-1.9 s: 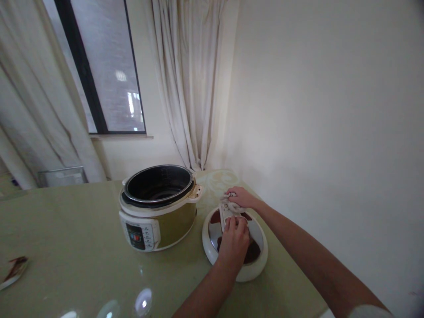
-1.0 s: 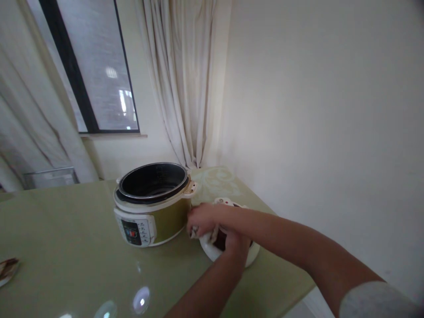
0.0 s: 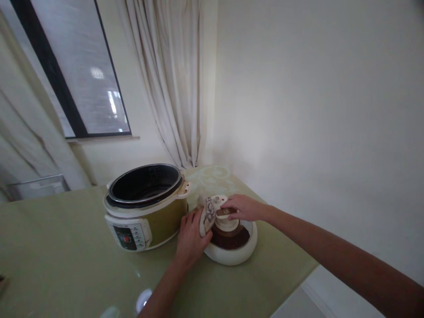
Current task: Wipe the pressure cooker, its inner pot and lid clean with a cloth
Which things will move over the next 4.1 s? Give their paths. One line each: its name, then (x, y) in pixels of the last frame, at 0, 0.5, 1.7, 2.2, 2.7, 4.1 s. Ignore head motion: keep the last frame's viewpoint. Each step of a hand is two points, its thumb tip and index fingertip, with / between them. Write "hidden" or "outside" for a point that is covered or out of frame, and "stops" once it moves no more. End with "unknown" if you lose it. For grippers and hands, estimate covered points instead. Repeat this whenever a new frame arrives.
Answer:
patterned white cloth: (209, 215) (245, 228) (209, 206) (242, 228) (230, 234) (190, 244)
round white and brown cooker lid: (229, 232) (227, 230) (228, 230) (227, 230) (222, 229) (225, 193)
left hand: (208, 231)/(205, 210) (268, 246)/(263, 230) (208, 210)/(204, 209) (267, 243)/(263, 235) (260, 240)/(255, 233) (183, 240)/(187, 235)
right hand: (226, 220)/(219, 208) (226, 219)/(223, 211) (228, 221)/(224, 213) (228, 221)/(224, 213) (224, 222)/(221, 213) (208, 218)/(205, 202)

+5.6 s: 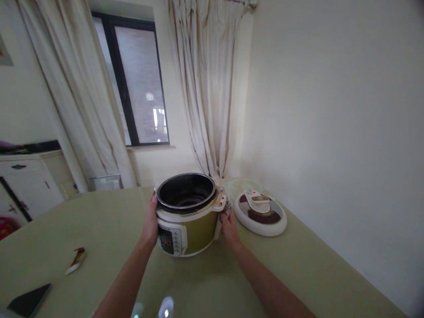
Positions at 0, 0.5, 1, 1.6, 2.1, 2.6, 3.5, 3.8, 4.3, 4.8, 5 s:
patterned white cloth: (225, 210) hidden hidden (213, 235) (205, 185) (183, 179) (201, 180) (204, 189) (186, 204) (187, 200) (196, 199)
left hand: (155, 197)/(158, 189) (155, 197)/(153, 189) (211, 204)/(201, 207) (205, 198)/(196, 205) (207, 211)/(196, 209) (210, 211)/(198, 212) (209, 209)/(195, 211) (170, 194)/(172, 193) (160, 198)/(167, 205) (152, 187)/(164, 182) (187, 191)/(194, 195)

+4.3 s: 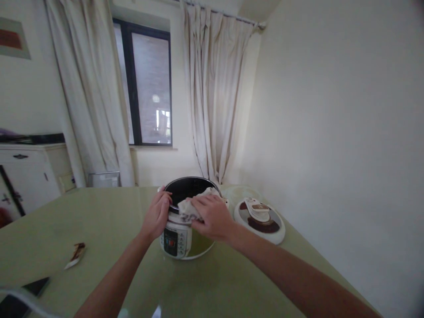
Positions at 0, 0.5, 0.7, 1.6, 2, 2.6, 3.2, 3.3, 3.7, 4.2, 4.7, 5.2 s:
patterned white cloth: (191, 207) (193, 202) (203, 202) (171, 192) (202, 213) (184, 213) (179, 212) (178, 210) (186, 212) (191, 212) (184, 209) (182, 207)
left hand: (167, 199)/(172, 206) (161, 188)/(171, 183) (194, 194)/(199, 198) (176, 175)/(172, 188) (200, 202)/(191, 208) (188, 197)/(180, 206) (185, 193)/(176, 206) (182, 191)/(174, 204) (189, 195)/(181, 206) (190, 195)/(183, 204) (189, 192)/(179, 205) (187, 190)/(177, 204)
right hand: (189, 223)/(187, 202) (162, 228)/(162, 204) (186, 236)/(182, 220) (203, 197)/(209, 210) (206, 198)/(209, 208) (206, 201)/(211, 207) (208, 206)/(207, 204) (209, 203)/(211, 206) (195, 212)/(199, 209) (202, 209)/(204, 211) (199, 209)/(205, 210) (207, 205)/(209, 208)

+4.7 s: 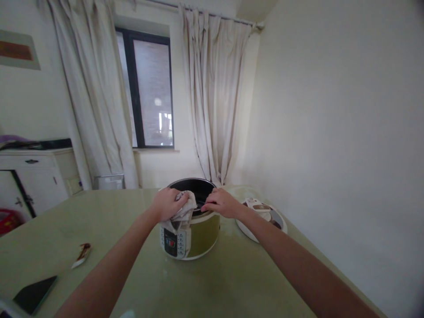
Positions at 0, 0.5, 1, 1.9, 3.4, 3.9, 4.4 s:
patterned white cloth: (184, 209) (182, 207) (182, 208) (187, 199) (182, 242) (194, 241) (212, 240)
black-lined inner pot: (195, 193) (195, 193) (195, 193) (193, 191) (258, 257) (230, 267) (242, 289)
left hand: (188, 192)/(180, 205) (187, 190)/(178, 204) (188, 190)/(179, 205) (185, 178)/(179, 194) (199, 229)/(203, 216) unknown
right hand: (199, 209)/(205, 210) (206, 204)/(209, 208) (205, 208)/(207, 211) (193, 204)/(203, 209) (281, 294)/(292, 290) (237, 316)/(252, 305) (229, 236)/(226, 214)

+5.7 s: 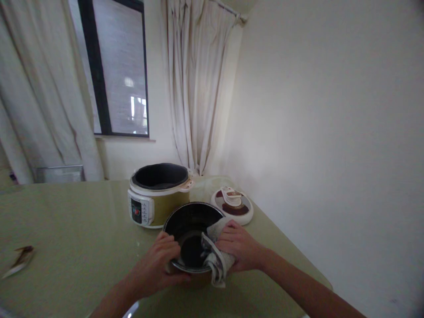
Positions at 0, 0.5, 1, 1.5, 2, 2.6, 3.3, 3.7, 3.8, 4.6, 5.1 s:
patterned white cloth: (217, 254) (216, 253) (218, 260) (210, 220) (192, 220) (201, 255) (196, 247) (203, 213) (192, 213) (188, 248) (188, 212)
left hand: (191, 278)/(177, 268) (188, 302)/(172, 271) (196, 300)/(178, 278) (194, 290)/(174, 269) (197, 279)/(180, 270) (205, 267)/(189, 258) (171, 230)/(175, 216) (173, 228)/(177, 215) (173, 227)/(177, 216) (170, 230)/(172, 215) (170, 231)/(174, 213)
right hand: (215, 276)/(216, 253) (210, 281)/(213, 255) (219, 280)/(214, 262) (221, 221)/(214, 217) (202, 236)/(198, 234) (189, 260)/(190, 260) (179, 246)/(180, 242) (199, 234)/(199, 237) (192, 236)/(195, 240) (187, 255)/(178, 252) (187, 238)/(189, 240)

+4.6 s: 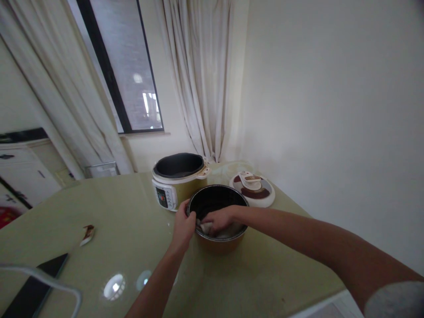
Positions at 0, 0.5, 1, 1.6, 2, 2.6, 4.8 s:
patterned white cloth: (211, 229) (208, 197) (222, 218) (225, 229) (235, 224) (231, 218) (192, 220)
black-lined inner pot: (218, 218) (221, 220) (222, 219) (221, 209) (218, 210) (218, 208) (227, 222)
left hand: (193, 213)/(193, 200) (193, 214)/(195, 199) (210, 223)/(210, 209) (216, 238)/(212, 208) (223, 241)/(211, 229) (221, 236)/(210, 228) (192, 212)/(195, 206)
right hand: (211, 234)/(203, 232) (209, 220)/(211, 221) (222, 224)/(216, 218) (215, 235)/(211, 227) (243, 245)/(231, 224) (230, 238)/(231, 220) (244, 204)/(233, 192)

